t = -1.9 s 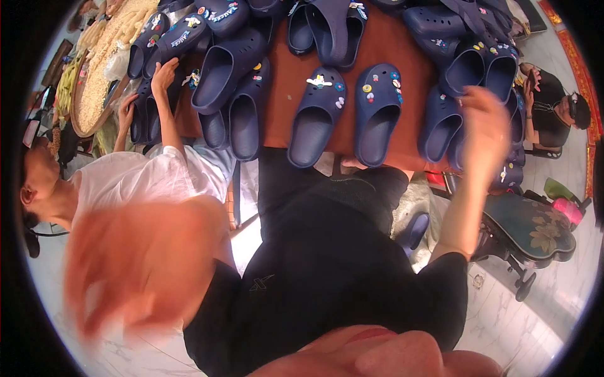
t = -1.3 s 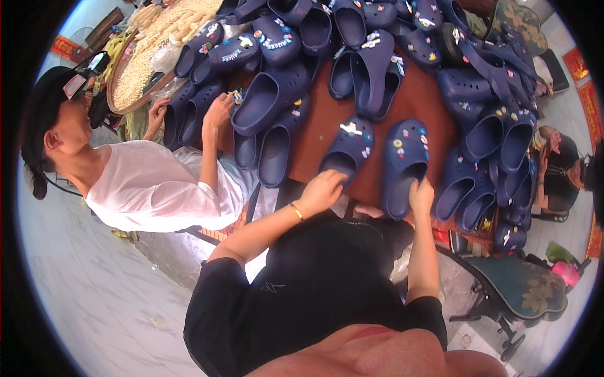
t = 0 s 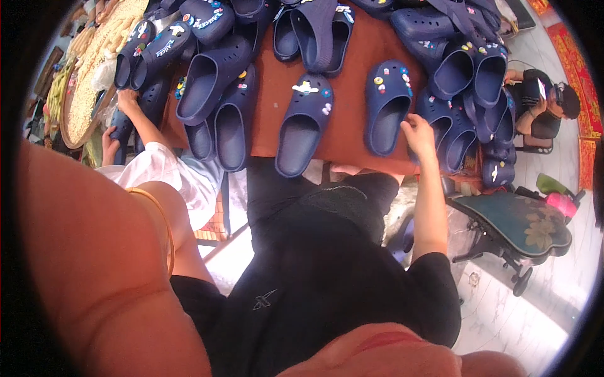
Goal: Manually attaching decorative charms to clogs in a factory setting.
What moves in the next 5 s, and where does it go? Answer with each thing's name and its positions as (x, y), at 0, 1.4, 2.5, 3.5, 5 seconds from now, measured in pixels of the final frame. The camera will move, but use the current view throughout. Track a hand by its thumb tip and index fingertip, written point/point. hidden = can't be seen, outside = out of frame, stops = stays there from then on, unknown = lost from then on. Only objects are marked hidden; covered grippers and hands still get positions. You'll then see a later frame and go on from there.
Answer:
navy clog with white figure charm: (305, 123) (305, 123) (307, 122) (285, 108) (294, 105)
navy clog with small round charms: (387, 107) (388, 108) (398, 91) stops
navy clog with white figure and yellow charms: (319, 30) (319, 30) (323, 20) (344, 115) (336, 126)
left hand: (261, 123)/(179, 31) (379, 148)/(381, 128) (292, 126)/(287, 109) (346, 151)/(352, 138) (286, 99)/(290, 101)
right hand: (406, 123)/(411, 118) (404, 91)/(412, 100) (318, 48)/(340, 34) (362, 91)/(365, 101) (293, 93)/(296, 89)

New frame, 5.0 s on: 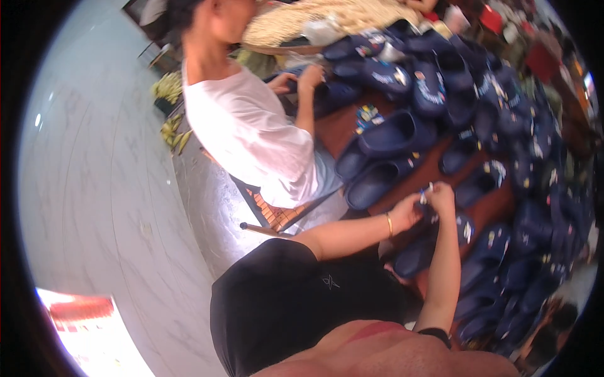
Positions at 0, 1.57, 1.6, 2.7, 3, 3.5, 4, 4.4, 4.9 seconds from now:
navy clog with white figure charm: (427, 205) (434, 190) (436, 189) (492, 273) (486, 255) stops
navy clog with white figure and yellow charms: (429, 247) (429, 247) (429, 247) (435, 244) (437, 249) (436, 242) (449, 247) (452, 241) (457, 239)
navy clog with lettering charm: (479, 184) (479, 184) (479, 184) (479, 184) (479, 184) (483, 183) (440, 203) (433, 205) (426, 203)
left hand: (422, 194)/(422, 197) (426, 189)/(434, 191) (426, 185)/(435, 188) (431, 237)/(435, 225) (453, 216)/(459, 205) (446, 197)/(450, 196) (398, 226)/(399, 226) (427, 219)/(424, 211) (429, 201)/(432, 203)
right hand: (428, 194)/(432, 193) (424, 222)/(444, 210) (417, 224)/(442, 211) (494, 294)/(512, 287) (472, 272)/(487, 270) (430, 259)/(437, 258) (447, 262)/(456, 261) (456, 253)/(467, 247) (441, 205)/(446, 211)

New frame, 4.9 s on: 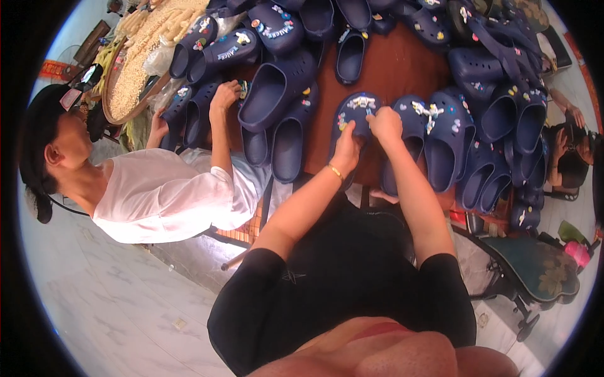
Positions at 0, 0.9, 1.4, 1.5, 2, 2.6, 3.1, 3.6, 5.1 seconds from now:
navy clog with lettering charm: (352, 127) (334, 132) (334, 130) (332, 126) (336, 122) (377, 72) (387, 73) stops
navy clog with lettering and assorted charms: hidden outside (378, 18) (390, 43) (379, 138) (413, 128) (359, 126) (372, 103) (407, 73)
plain navy clog: (475, 68) (475, 68) (475, 68) (475, 68) (475, 68) (475, 68) (475, 68) (474, 62) (347, 160)
white figure charm: hidden outside (387, 3) (396, 11) (389, 106) (429, 96) (372, 93) (386, 68) hidden
left hand: (354, 123)/(360, 122) (362, 158)/(353, 149) (358, 148)/(348, 148) (357, 143)/(348, 143) (348, 115)/(341, 116) (392, 75)/(381, 76) (349, 131)/(336, 105) (364, 108)/(350, 85) (346, 164)/(350, 170)
right hand: (369, 118)/(378, 119) (366, 28)/(381, 27) (390, 44)/(386, 49) (400, 77)/(395, 79) (389, 172)/(390, 168) (409, 165)/(411, 154) (382, 156)/(392, 143) (459, 51)/(455, 64) (393, 90)/(405, 85)

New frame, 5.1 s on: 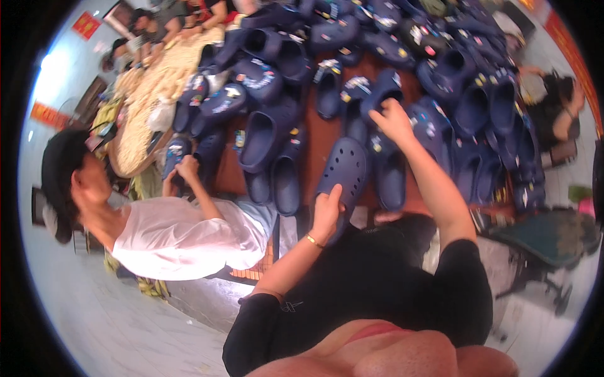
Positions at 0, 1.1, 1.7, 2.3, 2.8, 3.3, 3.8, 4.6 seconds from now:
navy clog with lettering and assorted charms: (382, 96) (403, 108) (393, 131) (396, 134) (398, 134) (398, 132) (389, 126) (389, 126)
plain navy clog: (342, 184) (332, 164) (331, 159) (331, 159) (331, 159) (331, 159) (331, 159) (344, 163)
small round blue charm: hidden hidden hidden hidden hidden hidden (402, 87) (374, 124)
white figure charm: hidden (410, 85) (399, 104) (396, 105) (397, 104) stops
left hand: (342, 188)/(347, 194) (345, 158)/(346, 166) (386, 140)/(372, 116) (412, 152)/(400, 126) (410, 152)/(397, 126) (409, 153)/(397, 129) (382, 169)/(382, 157) (346, 140)/(353, 134)
right hand: (374, 115)/(384, 108) (394, 156)/(395, 137) (412, 114)/(413, 115) (406, 113)/(411, 116) (404, 113)/(412, 119) (398, 106)/(406, 102) (404, 87)/(404, 88) (373, 124)/(375, 122)

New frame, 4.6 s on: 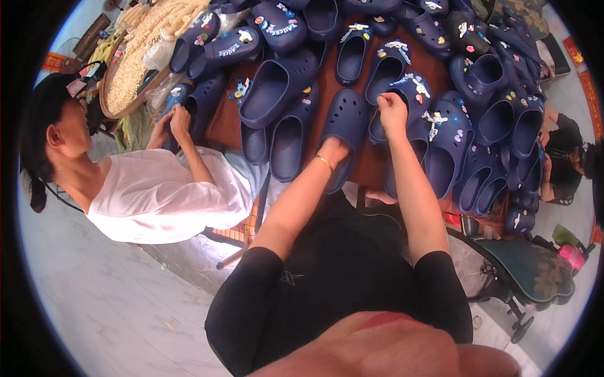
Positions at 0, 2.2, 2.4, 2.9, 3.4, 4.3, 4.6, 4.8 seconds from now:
navy clog with lettering and assorted charms: (404, 104) (376, 114) (377, 108) (395, 87) (397, 86) (397, 90) (383, 90) (383, 90)
plain navy clog: (342, 137) (329, 148) (333, 147) (330, 153) (334, 150) (336, 149) (335, 145) (332, 145)
small round blue charm: (380, 100) (350, 128) (353, 127) (350, 133) (354, 131) (356, 132) (355, 125) (352, 124)
white figure charm: (420, 85) (396, 83) (399, 82) (419, 77) hidden hidden (395, 66) (348, 96)
left hand: (347, 112)/(356, 107) (346, 130)/(353, 117) (343, 124)/(354, 115) (351, 136)/(353, 122) (345, 128)/(352, 120) (351, 130)/(355, 118) (353, 135)/(354, 118) (350, 128)/(352, 116)
right hand: (379, 99)/(381, 98) (405, 89)/(408, 93) (405, 84)/(410, 90) (432, 77)/(436, 79) (426, 78)/(427, 78) (429, 74)/(433, 74) (398, 73)/(399, 68) (359, 96)/(359, 91)

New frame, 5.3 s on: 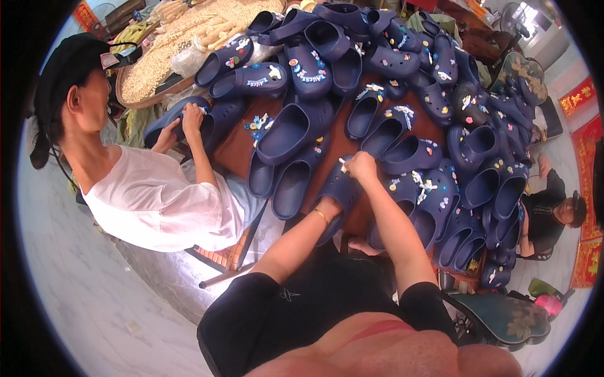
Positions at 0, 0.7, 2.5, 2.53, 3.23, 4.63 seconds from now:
white figure charm: (343, 164) (346, 164) (360, 167) (359, 165) (357, 166) (353, 166)
left hand: (353, 181)/(359, 169) (361, 176)/(367, 174) (364, 191)/(365, 178) (364, 190)/(366, 176) (366, 188)/(370, 172) (354, 201)/(358, 183)
right hand: (355, 165)/(360, 165) (351, 166)/(356, 168) (364, 175)/(367, 173) (364, 173)/(367, 172) (360, 173)/(363, 171) (349, 178)/(353, 178)

